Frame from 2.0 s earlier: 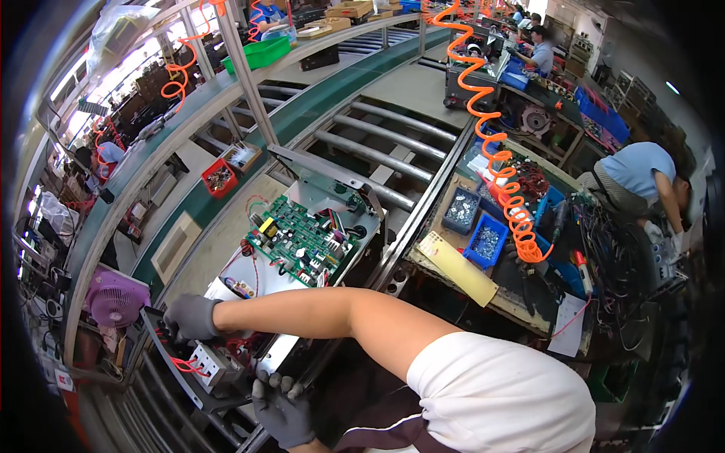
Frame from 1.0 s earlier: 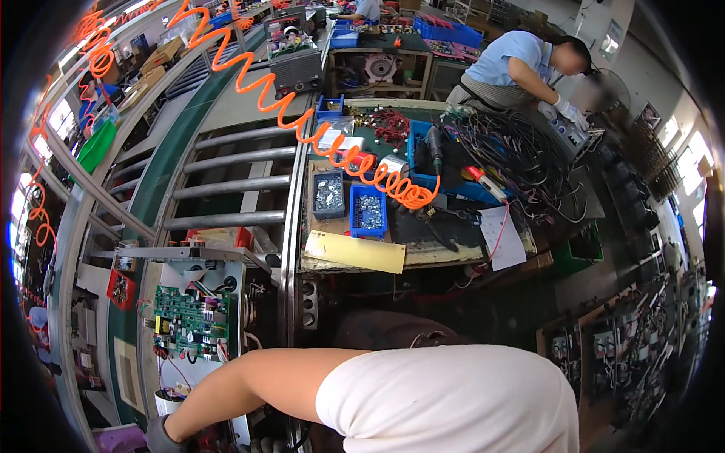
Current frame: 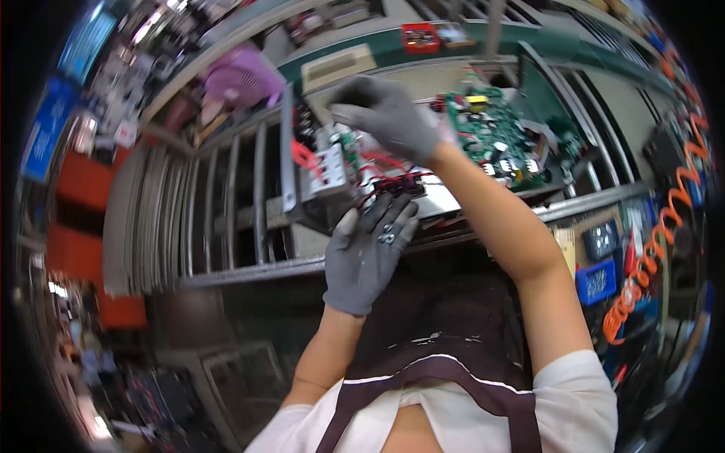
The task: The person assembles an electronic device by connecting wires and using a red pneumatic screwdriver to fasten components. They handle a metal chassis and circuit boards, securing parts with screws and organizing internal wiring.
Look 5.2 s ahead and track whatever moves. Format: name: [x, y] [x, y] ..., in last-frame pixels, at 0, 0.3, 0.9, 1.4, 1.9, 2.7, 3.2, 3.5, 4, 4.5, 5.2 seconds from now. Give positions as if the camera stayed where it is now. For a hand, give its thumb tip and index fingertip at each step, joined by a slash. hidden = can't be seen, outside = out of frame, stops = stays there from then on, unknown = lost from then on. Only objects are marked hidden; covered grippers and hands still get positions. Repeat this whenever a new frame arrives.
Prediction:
handful of small metal nuts: [387, 234] [385, 231] [369, 251] [370, 261] [405, 234] [381, 250] hidden hidden hidden hidden hidden
left hand: [349, 210]/[388, 195] [334, 206]/[385, 182] [339, 224]/[372, 211] [354, 235]/[366, 232] [390, 212]/[400, 207] [357, 227]/[379, 214] [346, 214]/[372, 202] [384, 198]/[402, 197] [279, 214]/[272, 204] [290, 175]/[290, 176] [300, 162]/[298, 160]
right hand: [335, 116]/[332, 110] [402, 221]/[391, 213] [350, 159]/[344, 149] [313, 122]/[319, 116] [337, 101]/[331, 97] [323, 87]/[325, 79] [376, 235]/[376, 224] [388, 248]/[386, 224] [356, 89]/[358, 85] [312, 112]/[314, 111] [277, 126]/[284, 109]

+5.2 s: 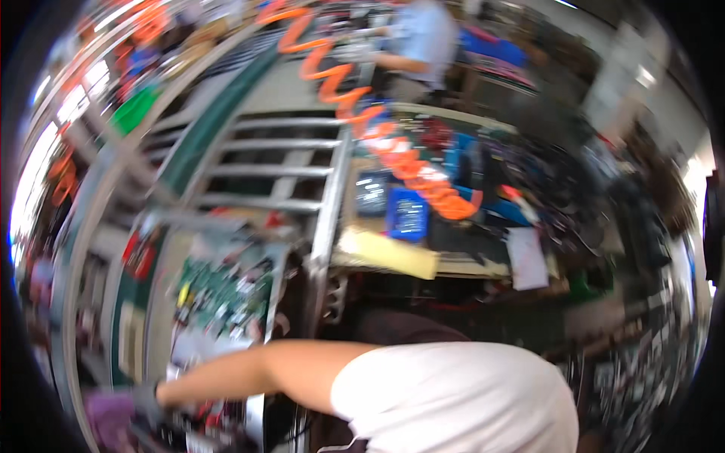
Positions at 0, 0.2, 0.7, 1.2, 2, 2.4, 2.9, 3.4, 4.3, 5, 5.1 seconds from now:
left hand: outside [182, 420]/[181, 420] [179, 412]/[178, 412] [191, 433]/[192, 432] [188, 446]/[191, 444] outside outside [368, 337]/[359, 320] [207, 442]/[159, 447] outside outside
right hand: [160, 435]/[149, 419] [149, 418]/[137, 401] [141, 402]/[130, 386] [160, 422]/[147, 409] [153, 414]/[140, 402] [142, 405]/[130, 393] [133, 392]/[140, 400] [336, 298]/[333, 325] [242, 161]/[229, 158] [79, 226]/[75, 202] [77, 231]/[77, 205]

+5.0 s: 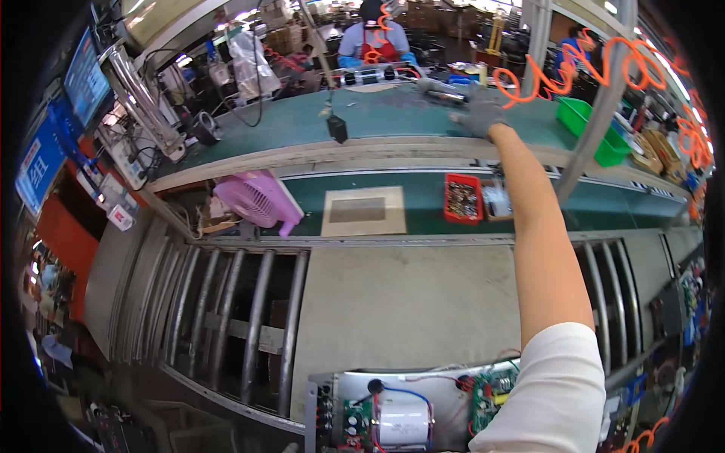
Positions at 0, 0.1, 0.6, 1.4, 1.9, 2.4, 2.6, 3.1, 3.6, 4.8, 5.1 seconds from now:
silver pneumatic screwdriver: [449, 92] [447, 93] [491, 161] outside [433, 431] [408, 410] [404, 410] [399, 413] [396, 422] [396, 448] [401, 441]
left hand: outside/[298, 450] outside outside/[279, 449] outside outside/[284, 424] [321, 395]/[289, 383] [320, 395]/[288, 384] [319, 399]/[290, 389] [322, 403]/[289, 389] outside outside
right hand: [454, 115]/[472, 94] [446, 113]/[468, 96] [494, 180]/[498, 178] outside [467, 429]/[450, 393] [437, 400]/[424, 375] [425, 403]/[419, 374] [436, 400]/[415, 375] [430, 402]/[411, 382] [431, 417]/[402, 398] [439, 421]/[420, 384]

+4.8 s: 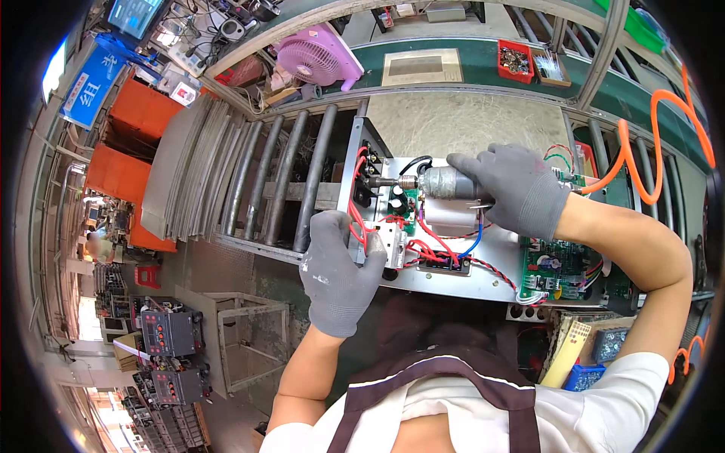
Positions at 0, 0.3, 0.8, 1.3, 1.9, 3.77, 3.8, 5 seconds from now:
metal chassis with circuit boards: [487, 238] [487, 238] [487, 238] [487, 238] [487, 230] [494, 224] stops
silver pneumatic screwdriver: [452, 182] [457, 170] outside outside hidden hidden hidden hidden
red glue squeeze bottle: hidden hidden hidden hidden hidden [622, 282] [605, 272] [448, 157]
left hand: [373, 237]/[347, 220] [374, 242]/[351, 237] [377, 254]/[360, 219] [367, 243]/[360, 201] [380, 136]/[380, 125] [373, 186]/[359, 170] [369, 187]/[358, 170] [359, 197]/[354, 181]
right hand: [490, 201]/[458, 159] [498, 200]/[477, 151] outside [528, 34]/[508, 13] [640, 277]/[642, 241] [616, 331]/[640, 284] [604, 308]/[627, 264] [422, 162]/[460, 144]

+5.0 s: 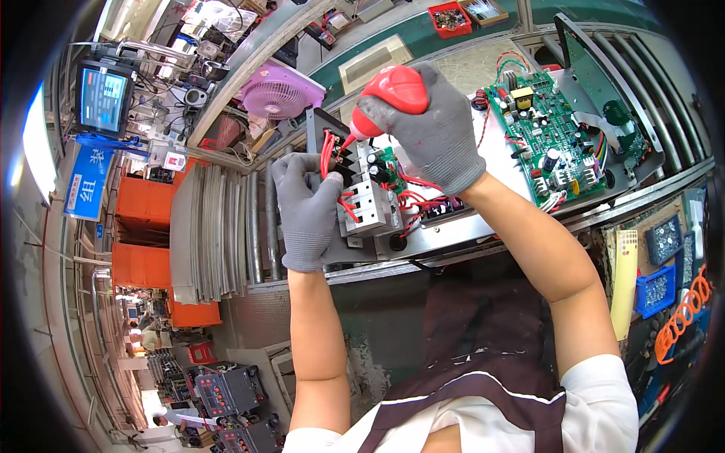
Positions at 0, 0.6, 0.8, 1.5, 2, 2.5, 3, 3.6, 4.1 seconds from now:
red glue squeeze bottle: [385, 100] [375, 91] [376, 92] [385, 103] [424, 84] [379, 54] [373, 86] [379, 85] [363, 62]
left hand: [333, 178]/[325, 167] [333, 177]/[324, 167] [334, 177]/[325, 166] [335, 178]/[326, 165] [351, 171]/[355, 151] [383, 227]/[370, 199] [384, 230]/[376, 213] [378, 229]/[374, 214] [363, 232]/[367, 219]
right hand: [361, 113]/[392, 86] [353, 97]/[383, 79] [355, 97]/[387, 78] [360, 112]/[392, 90] [409, 76]/[431, 70] [359, 43]/[380, 50] [355, 76]/[371, 83] [362, 74]/[376, 82] [338, 53]/[358, 45]

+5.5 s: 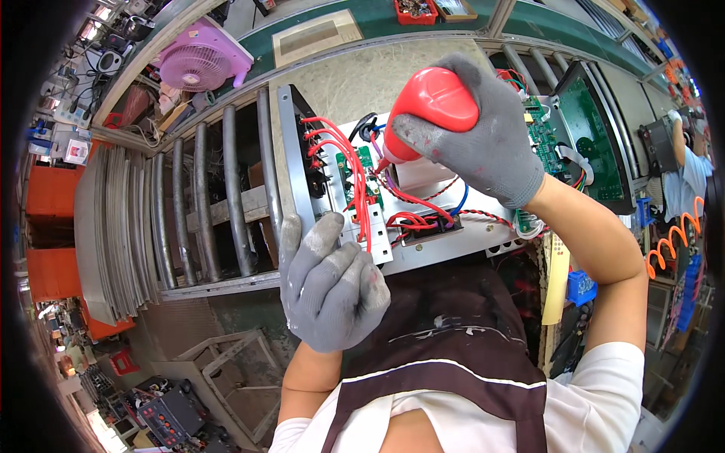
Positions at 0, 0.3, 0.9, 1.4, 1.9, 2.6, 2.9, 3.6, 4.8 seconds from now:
red glue squeeze bottle: [425, 111] [425, 106] [482, 153] [474, 198] [465, 193] [465, 190] [465, 223] [647, 230] [488, 134]
left hand: [364, 268]/[361, 260] [354, 270]/[364, 262] [364, 276]/[361, 273] [358, 306]/[357, 306] [362, 319]/[361, 316] [361, 320]/[361, 314] [359, 308]/[359, 303] [331, 269]/[331, 253] [344, 262]/[356, 251]
right hand: [400, 125]/[427, 82] [399, 114]/[425, 78] [474, 173]/[506, 119] [464, 243]/[482, 162] [456, 242]/[465, 156] [463, 238]/[464, 149] [464, 267]/[471, 190] [671, 249]/[654, 218] [486, 161]/[481, 112]

